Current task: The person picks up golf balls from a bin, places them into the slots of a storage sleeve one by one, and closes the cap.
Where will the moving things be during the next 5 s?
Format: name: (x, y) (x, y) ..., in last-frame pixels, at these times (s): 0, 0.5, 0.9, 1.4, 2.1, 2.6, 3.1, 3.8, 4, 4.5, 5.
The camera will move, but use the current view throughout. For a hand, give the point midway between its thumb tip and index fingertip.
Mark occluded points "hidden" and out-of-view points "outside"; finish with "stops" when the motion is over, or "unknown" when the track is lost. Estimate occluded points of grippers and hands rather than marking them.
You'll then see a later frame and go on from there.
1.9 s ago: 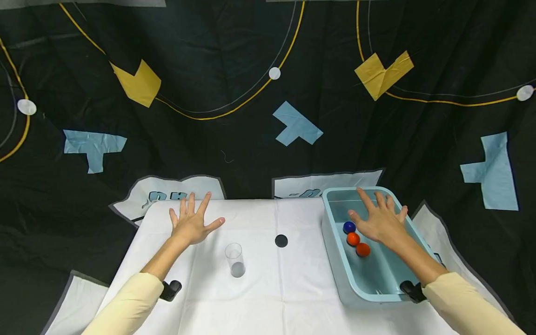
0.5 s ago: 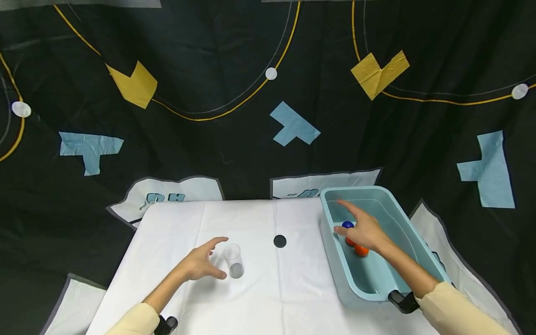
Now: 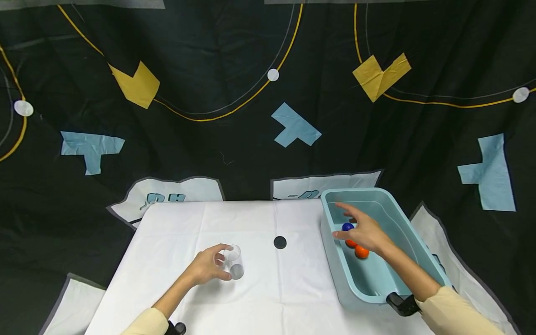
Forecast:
clear plastic storage sleeve: (234, 262) (234, 263) (236, 259) (240, 246) stops
left hand: (232, 264) (236, 265) (238, 261) (243, 251) (246, 245) stops
right hand: (335, 220) (337, 220) (339, 221) (347, 215) (361, 214) (365, 228) (365, 236) (366, 244) stops

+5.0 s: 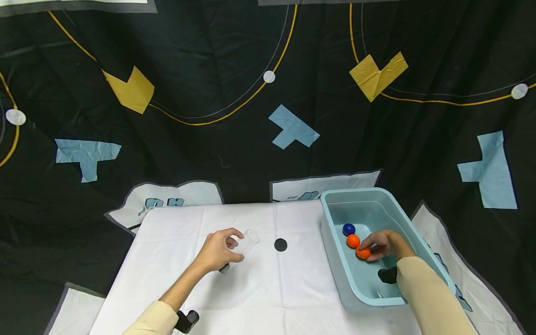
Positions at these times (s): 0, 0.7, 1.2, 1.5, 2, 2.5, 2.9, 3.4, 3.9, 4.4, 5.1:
clear plastic storage sleeve: (241, 249) (246, 248) (250, 246) (254, 244) (262, 244) (267, 243) (268, 243) (269, 242) (268, 242) (268, 242) (262, 242)
orange golf ball: (363, 252) (368, 245) (354, 227) (345, 219) (316, 221) (294, 228) (291, 231) (287, 231) (284, 230) hidden hidden
left hand: (245, 249) (250, 247) (255, 245) (259, 244) (267, 244) (272, 243) (274, 243) (275, 242) (274, 242) (274, 242) (268, 241)
right hand: (365, 248) (365, 240) (353, 224) (342, 217) (314, 218) (294, 226) (290, 228) (285, 227) (285, 227) (286, 229) (316, 211)

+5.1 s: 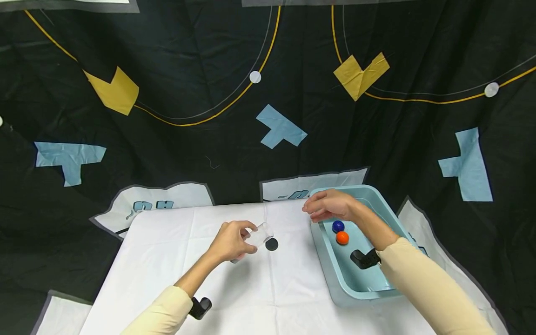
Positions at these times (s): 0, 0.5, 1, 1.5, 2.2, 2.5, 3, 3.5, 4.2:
orange golf ball: (342, 238) (342, 238) (342, 238) (342, 238) (341, 238) (341, 238) (342, 235) (340, 225) (336, 209)
right hand: (305, 209) (337, 206) (347, 221) (349, 232) (345, 234) (343, 234) (344, 231) (343, 221) (338, 205)

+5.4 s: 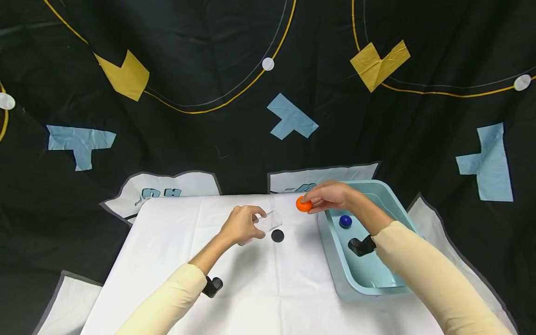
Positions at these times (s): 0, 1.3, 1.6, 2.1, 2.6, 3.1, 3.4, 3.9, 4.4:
orange golf ball: (304, 204) (282, 218) (282, 219) (280, 219) (267, 224) (258, 228) (255, 228) stops
right hand: (304, 201) (282, 216) (282, 217) (280, 217) (281, 216) (292, 205) (313, 197) (343, 200) (360, 217)

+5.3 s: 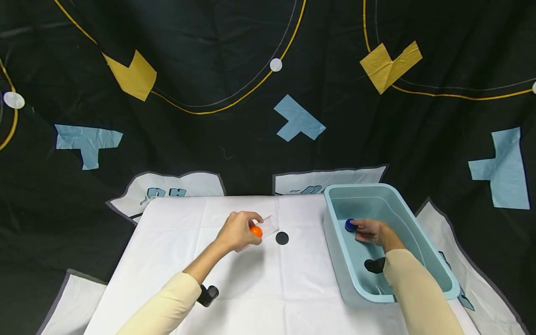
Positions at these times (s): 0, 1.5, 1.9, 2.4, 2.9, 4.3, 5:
blue golf ball: (351, 225) (352, 222) (353, 219) (355, 213) (345, 202) (291, 221) (286, 223)
right hand: (356, 226) (355, 222) (354, 218) (356, 211) (345, 200) (290, 221) (286, 223)

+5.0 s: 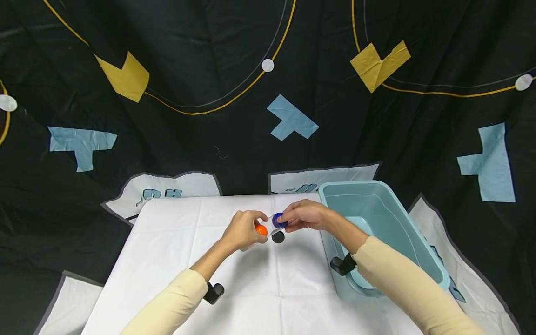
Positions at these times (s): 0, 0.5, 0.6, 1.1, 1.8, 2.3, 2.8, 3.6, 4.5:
clear plastic storage sleeve: (262, 232) (260, 233) (258, 234) (250, 235) (240, 235) stops
orange golf ball: (260, 231) (259, 232) (256, 233) (248, 234) (238, 235) stops
blue golf ball: (280, 221) (270, 226) (268, 227) (259, 227) (249, 228) stops
left hand: (268, 231) (266, 232) (264, 233) (255, 234) (245, 235) stops
right hand: (280, 221) (280, 222) (281, 222) (284, 217) (274, 212) (275, 224) (278, 231) stops

